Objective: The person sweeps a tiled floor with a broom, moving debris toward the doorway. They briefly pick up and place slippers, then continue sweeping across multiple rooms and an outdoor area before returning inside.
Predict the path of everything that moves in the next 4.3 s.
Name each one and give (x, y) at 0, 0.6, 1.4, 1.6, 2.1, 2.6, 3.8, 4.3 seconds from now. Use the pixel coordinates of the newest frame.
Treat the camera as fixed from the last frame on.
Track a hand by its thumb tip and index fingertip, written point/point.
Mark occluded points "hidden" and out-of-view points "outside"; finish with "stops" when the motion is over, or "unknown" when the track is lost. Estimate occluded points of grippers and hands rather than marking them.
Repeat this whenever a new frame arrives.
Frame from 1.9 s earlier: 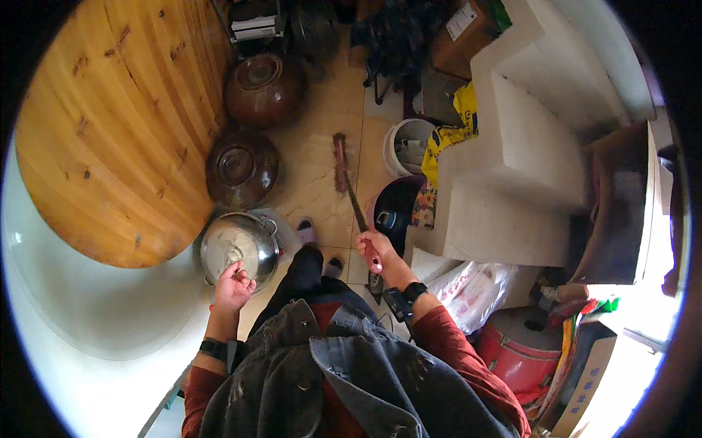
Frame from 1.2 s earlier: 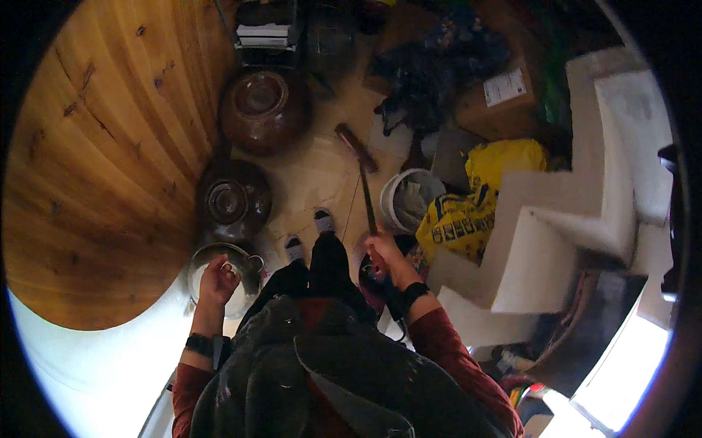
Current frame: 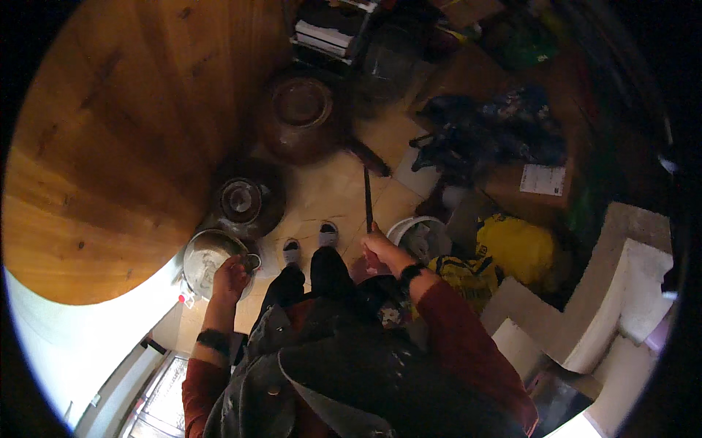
pink broom with metal handle: (367, 195) (367, 191) (304, 302) (301, 319) (292, 304) (321, 310) (257, 372) (242, 375)
left hand: (234, 257)/(238, 257) (230, 273)/(236, 270) (217, 326)/(220, 325) (225, 332)/(228, 332) (226, 347)/(228, 346) (226, 352)/(230, 350) (200, 349)/(203, 350) (201, 356)/(203, 354)
right hand: (362, 236)/(364, 225) (367, 235)/(376, 213) (322, 351)/(327, 328) (324, 362)/(325, 339) (319, 341)/(313, 321) (348, 356)/(348, 336) (262, 412)/(263, 397) (245, 402)/(247, 391)

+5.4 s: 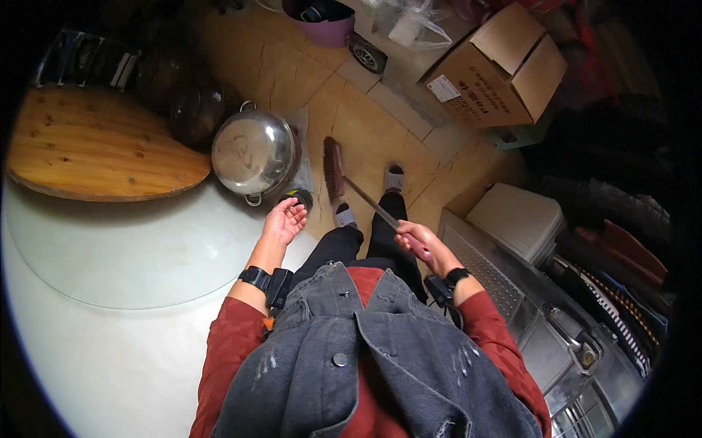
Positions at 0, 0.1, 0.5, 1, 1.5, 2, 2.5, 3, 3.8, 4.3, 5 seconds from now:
pink broom with metal handle: (367, 199) (388, 204) (346, 203) (390, 203) (389, 199) (366, 135) (405, 90) (461, 173) (448, 194) (385, 287) (398, 244)
left hand: (291, 198)/(296, 199) (292, 195)/(296, 196) (298, 197)/(303, 199) (287, 201)/(293, 203) (292, 196)/(296, 198) (291, 180)/(297, 182) (305, 125)/(310, 128) (396, 80)/(398, 86) (423, 93)/(419, 97) (432, 132)/(429, 137) (441, 135)/(438, 138)
right hand: (400, 227)/(397, 220) (416, 238)/(413, 229) (375, 239)/(370, 227) (407, 251)/(406, 232) (411, 230)/(415, 229) (395, 184)/(391, 173) (419, 130)/(419, 134) (451, 229)/(447, 233) (416, 225)/(411, 224) (352, 293)/(354, 292) (363, 268)/(362, 264)

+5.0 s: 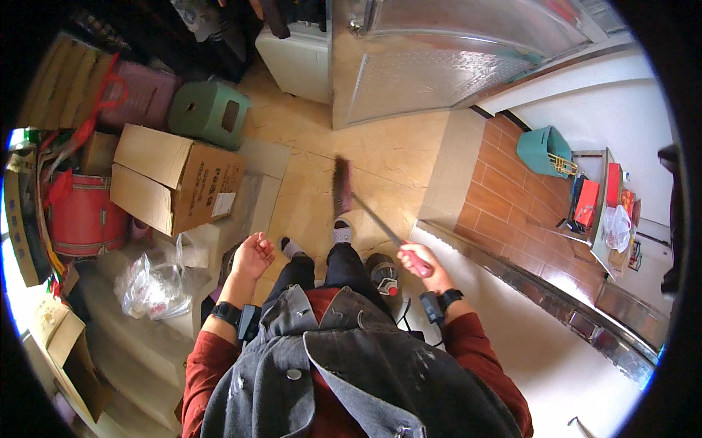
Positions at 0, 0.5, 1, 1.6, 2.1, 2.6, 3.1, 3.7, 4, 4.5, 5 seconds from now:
pink broom with metal handle: (373, 217) (424, 214) (398, 228) (413, 243) (418, 241) (402, 209) (402, 209) (402, 209) (402, 209) (402, 209) hidden
clear plastic bag with red-and-white packages: (157, 283) (157, 283) (157, 283) (157, 283) (157, 283) (157, 283) (157, 283) (156, 281) (152, 281) (127, 292) (112, 331)
left hand: (257, 234)/(260, 238) (258, 228)/(261, 231) (281, 202)/(286, 205) (363, 216)/(366, 220) (360, 213)/(365, 218) (244, 253)/(245, 251) (173, 294)/(177, 286) (172, 274)/(161, 265) (173, 279)/(169, 269) (140, 302)/(144, 298) (106, 315)/(97, 312)
right hand: (404, 248)/(402, 244) (444, 251)/(442, 233) (437, 267)/(434, 260) (451, 287)/(447, 280) (459, 283)/(459, 274) (321, 186)/(314, 189) (199, 260)/(191, 246) (203, 245)/(199, 231) (185, 251)/(186, 248) (130, 270)/(131, 264) (87, 335)/(85, 328)

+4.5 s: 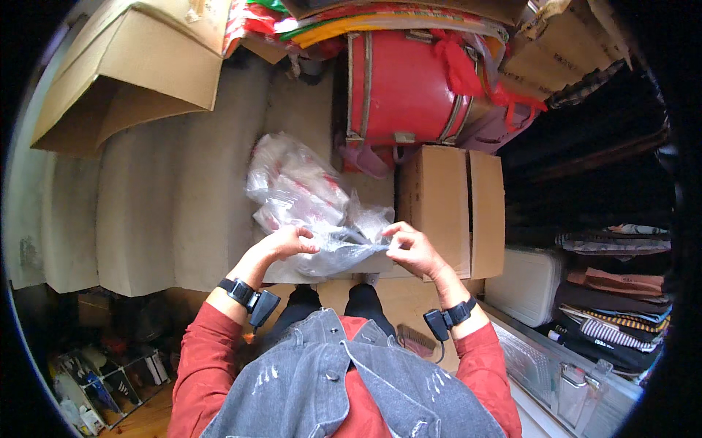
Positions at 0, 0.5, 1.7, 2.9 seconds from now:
clear plastic bag with red-and-white packages: (307, 206) (268, 236) (295, 216) (251, 244)
left hand: (318, 249)/(310, 237) (275, 200)/(269, 176) (181, 144)/(184, 151) (175, 209)/(183, 209)
right hand: (390, 255)/(397, 253) (311, 271)/(327, 261) (463, 108)/(445, 99) (260, 64)/(255, 54)

